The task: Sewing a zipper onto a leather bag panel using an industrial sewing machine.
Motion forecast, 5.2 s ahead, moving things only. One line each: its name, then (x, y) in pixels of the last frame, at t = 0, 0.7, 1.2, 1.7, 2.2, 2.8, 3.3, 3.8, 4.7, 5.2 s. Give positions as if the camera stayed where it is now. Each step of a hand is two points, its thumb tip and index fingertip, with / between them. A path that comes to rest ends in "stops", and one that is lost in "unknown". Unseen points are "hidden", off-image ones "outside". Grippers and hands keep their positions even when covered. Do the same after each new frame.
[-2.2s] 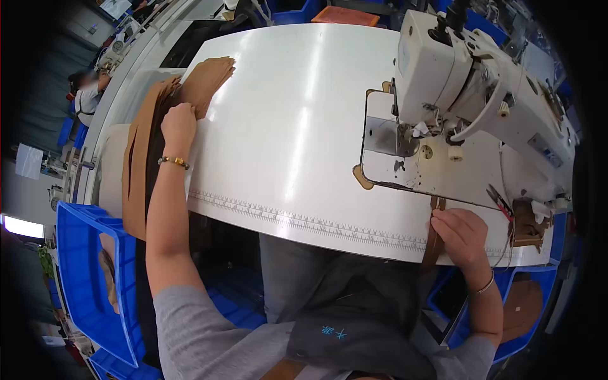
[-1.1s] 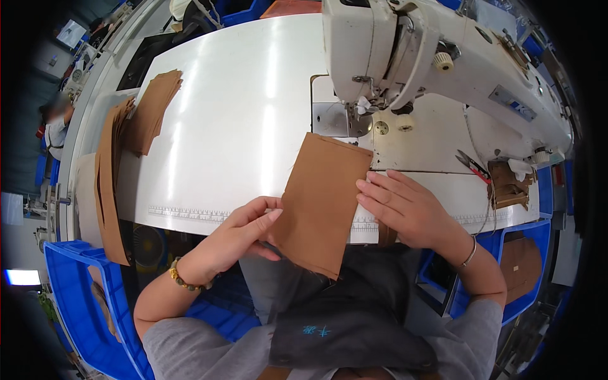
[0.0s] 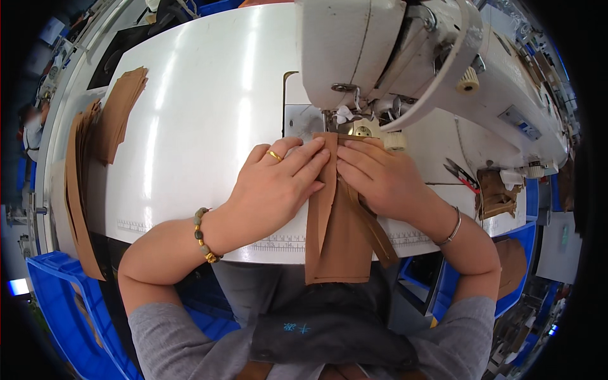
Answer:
brown zipper with gold teeth: (366, 218) (374, 217) (378, 206) hidden hidden (344, 201) (342, 192) (340, 193) (339, 193) (337, 200)
small brown rectangular lining piece: (339, 209) (344, 209) (346, 196) (345, 190) (350, 193) (365, 209) (363, 202) (361, 205) (360, 205) (359, 210)
left hand: (308, 186)/(325, 150) (317, 197)/(326, 148) (323, 182)/(323, 134) (316, 272)/(323, 258) (315, 195)/(323, 159) (315, 191)/(321, 157) (316, 189)/(315, 135) (320, 193)/(319, 145) (312, 196)/(320, 148) (310, 200)/(322, 149)
right hand: (352, 183)/(345, 170) (353, 174)/(343, 157) (355, 153)/(341, 136) (348, 254)/(329, 234) (354, 272)/(338, 249) (346, 183)/(344, 171) (352, 177)/(335, 153) (350, 170)/(333, 152) (342, 176)/(332, 153) (341, 186)/(332, 157)

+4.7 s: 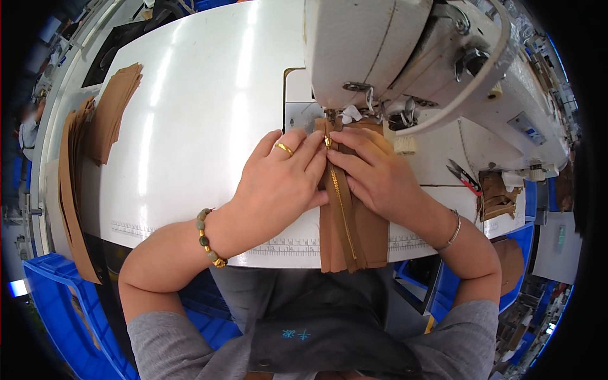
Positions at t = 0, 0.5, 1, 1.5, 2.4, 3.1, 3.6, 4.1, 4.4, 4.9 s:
brown zipper with gold teeth: (340, 195) (339, 201) (340, 201) (342, 194) (335, 191) (335, 192) (338, 188) (338, 189) (339, 189) (337, 234)
small brown rectangular lining piece: (362, 207) (361, 212) (359, 214) (362, 207) (364, 191) (362, 213) (361, 194) (359, 190) (358, 190) (360, 229)
large brown leather panel with slot: (70, 195) (70, 195) (70, 195) (70, 195) (70, 195) (70, 195) (70, 195) (69, 174) (45, 198) (259, 261)
left hand: (312, 197)/(321, 148) (311, 202)/(324, 149) (315, 197)/(328, 145) (320, 192)/(332, 138) (316, 238)/(337, 209) (311, 251)/(339, 212) (190, 220)/(171, 192) (72, 211)/(71, 216) (31, 196)/(38, 210) (317, 293)/(285, 301)
right hand: (344, 176)/(334, 153) (342, 187)/(333, 158) (344, 189)/(337, 156) (346, 180)/(339, 147) (342, 270)/(338, 263) (333, 194)/(333, 152) (340, 216)/(335, 149) (340, 215)/(338, 147) (341, 216)/(338, 148) (336, 212)/(335, 153)

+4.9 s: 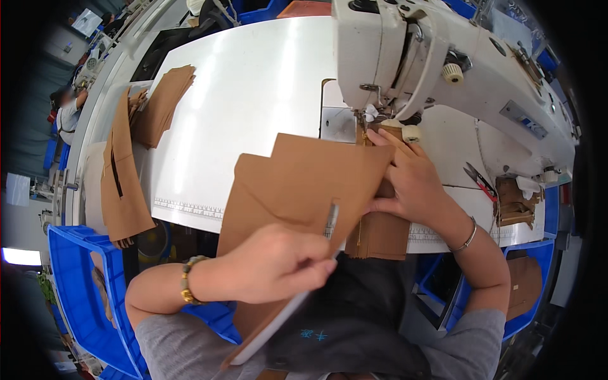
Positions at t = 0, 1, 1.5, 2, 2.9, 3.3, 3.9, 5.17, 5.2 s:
brown zipper with gold teeth: (361, 226) (366, 227) (362, 231) (362, 190) stops
small brown rectangular lining piece: (382, 223) hidden hidden hidden hidden hidden hidden (404, 212) (404, 212)
large brown leather panel with slot: (290, 223) (338, 227) (334, 218) (331, 191) (331, 188) stops
left hand: (336, 265)/(307, 272) (350, 175)/(357, 136) (349, 167)/(352, 131) (343, 127)/(338, 106) (344, 169)/(355, 137) (345, 166)/(357, 137) (343, 169)/(357, 141) (350, 174)/(356, 140) (351, 175)/(356, 140)
right hand: (362, 206)/(363, 153) (363, 209)/(368, 156) (364, 210)/(368, 161) (367, 202)/(363, 158) (374, 195)/(362, 156) (374, 195)/(362, 156) (374, 194)/(362, 158) (395, 157)/(403, 144) (391, 157)/(400, 144)

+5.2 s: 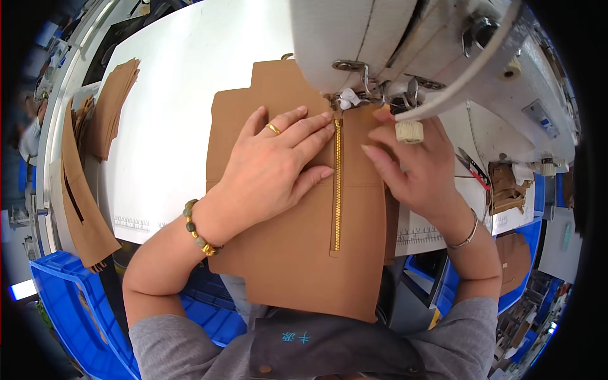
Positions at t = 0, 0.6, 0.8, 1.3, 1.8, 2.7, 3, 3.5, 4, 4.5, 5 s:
brown zipper with gold teeth: (338, 184) (337, 187) (338, 185) (340, 184) (339, 182) (340, 179) (340, 182) (340, 185) (341, 172) (341, 166) (342, 166)
small brown rectangular lining piece: (391, 217) (390, 232) (392, 232) (394, 231) (393, 231) (396, 195) (396, 195) (395, 229) (395, 219) (396, 216) (397, 221)
large brown leather panel with slot: (298, 188) (299, 189) (300, 187) (301, 185) (302, 184) (301, 182) (301, 184) (301, 185) (301, 174) (301, 168) (303, 169)
right hand: (373, 148)/(385, 132) (342, 180)/(342, 135) (342, 177)/(344, 135) unknown

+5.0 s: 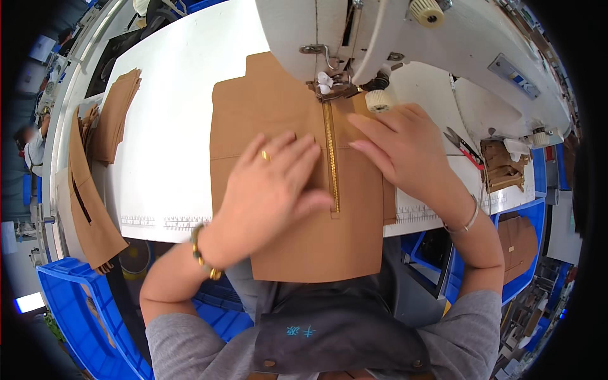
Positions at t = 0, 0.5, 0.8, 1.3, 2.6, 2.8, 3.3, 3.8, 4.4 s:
brown zipper with gold teeth: (332, 150) (330, 136) (331, 142) (332, 146) (332, 149) (331, 151) (331, 149) (333, 148) (327, 130)
small brown rectangular lining piece: (389, 199) (371, 193) (373, 187) (372, 192) (387, 167) (388, 166) (387, 158) (386, 153) hidden
large brown leather panel with slot: (296, 157) (295, 153) (295, 153) (294, 153) (299, 154) (299, 153) (299, 154) (298, 154) (298, 142)
left hand: (321, 204)/(312, 147) (296, 218)/(304, 204) (301, 216)/(303, 207) (305, 224)/(307, 205) (334, 267)/(333, 221) (348, 286)/(329, 224) (319, 248)/(329, 223) (325, 225)/(323, 156) (322, 196)/(320, 126)
right hand: (357, 143)/(357, 121) (369, 228)/(371, 216) (347, 232)/(343, 218) (352, 235)/(345, 220) (348, 249)/(344, 243) (372, 280)/(374, 275) (346, 241)/(343, 216) (350, 240)/(346, 216) (339, 193)/(336, 138)

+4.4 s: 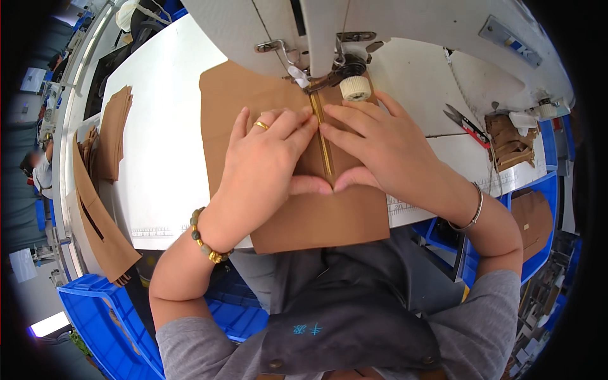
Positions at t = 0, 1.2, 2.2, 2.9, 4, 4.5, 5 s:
brown zipper with gold teeth: (319, 122) (316, 105) (314, 101) hidden hidden hidden hidden
large brown leather panel with slot: (290, 138) (283, 106) (271, 85) (267, 82) (266, 77) (265, 74) (264, 72)
left hand: (321, 191)/(311, 119) (323, 178)/(316, 139) (323, 151)/(314, 112) (324, 150)/(313, 110) unknown
right hand: (339, 185)/(329, 129) (339, 166)/(333, 143) (332, 132)/(327, 108) (338, 126)/(336, 108) (335, 126)/(335, 102) (334, 124)/(337, 102) unknown

